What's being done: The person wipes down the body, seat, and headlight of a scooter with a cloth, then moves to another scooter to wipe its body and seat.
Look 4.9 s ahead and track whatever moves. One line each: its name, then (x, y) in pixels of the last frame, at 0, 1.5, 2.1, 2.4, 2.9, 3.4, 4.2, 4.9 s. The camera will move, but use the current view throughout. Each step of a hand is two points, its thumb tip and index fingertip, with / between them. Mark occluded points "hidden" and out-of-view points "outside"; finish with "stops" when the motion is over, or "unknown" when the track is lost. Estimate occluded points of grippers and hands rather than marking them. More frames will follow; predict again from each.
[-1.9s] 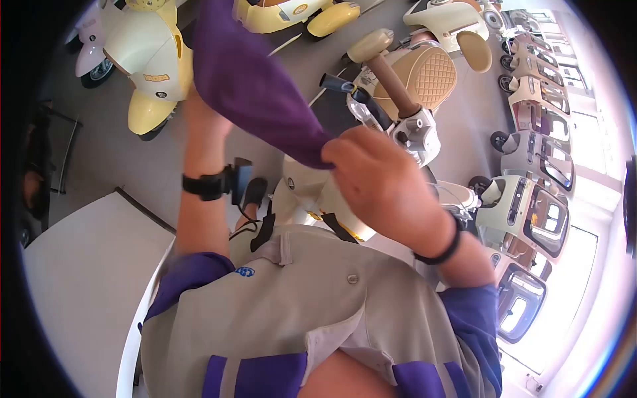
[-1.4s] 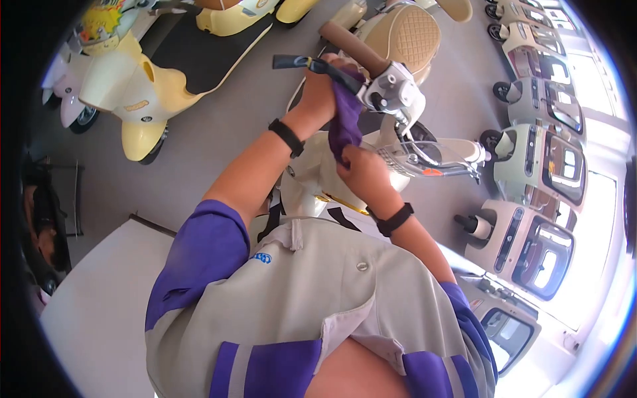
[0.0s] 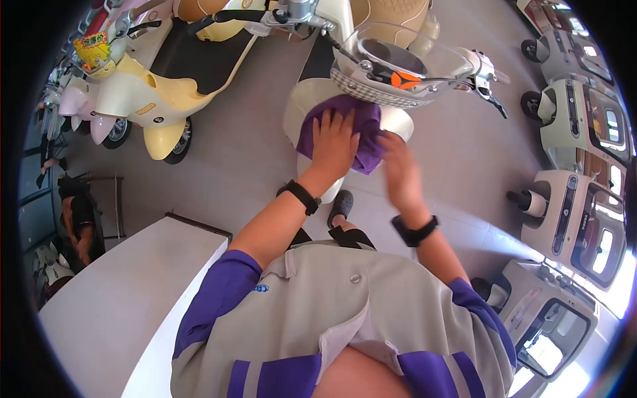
purple cloth: (346, 127) (328, 131) (317, 153) (324, 157) (332, 159) (341, 163) (355, 165) (351, 168)
left hand: (356, 137)/(357, 113) (307, 136)/(309, 119) (315, 152)/(305, 135) (320, 159)/(319, 148) (328, 163)/(327, 153) (338, 159)/(334, 155) (341, 167)/(350, 162) (345, 173)/(346, 169)
right hand: (384, 157)/(385, 142) (323, 155)/(319, 134) (316, 177)/(308, 164) (330, 173)/(321, 167) (328, 175)/(324, 173) (341, 180)/(338, 180) (347, 180)/(351, 178) (349, 178)/(348, 177)

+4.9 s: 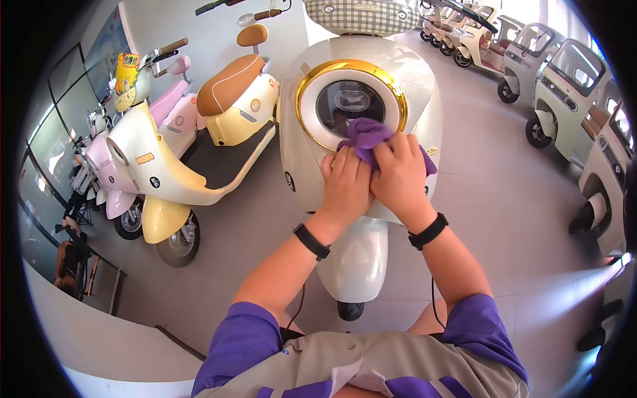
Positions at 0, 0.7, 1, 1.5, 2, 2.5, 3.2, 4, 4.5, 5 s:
purple cloth: (376, 141) (343, 157) (365, 142) (395, 170) (418, 184) (439, 154) (431, 136) (411, 150) (404, 167) (430, 201)
left hand: (373, 174)/(370, 153) (340, 172)/(340, 156) (348, 168)/(352, 146) (372, 190)/(384, 171) (397, 198)/(406, 181) (425, 179)/(432, 156) (423, 176)/(423, 145) (408, 197)/(409, 170) (390, 207)/(394, 185) (414, 177)/(418, 173)
right hand: (378, 161)/(375, 150) (350, 188)/(349, 164) (381, 171)/(377, 150) (409, 181)/(408, 163) (418, 206)/(425, 187) (437, 171)/(439, 157) (428, 153)/(432, 128) (410, 165)/(416, 156) (410, 178)/(414, 161) (439, 213)/(440, 190)

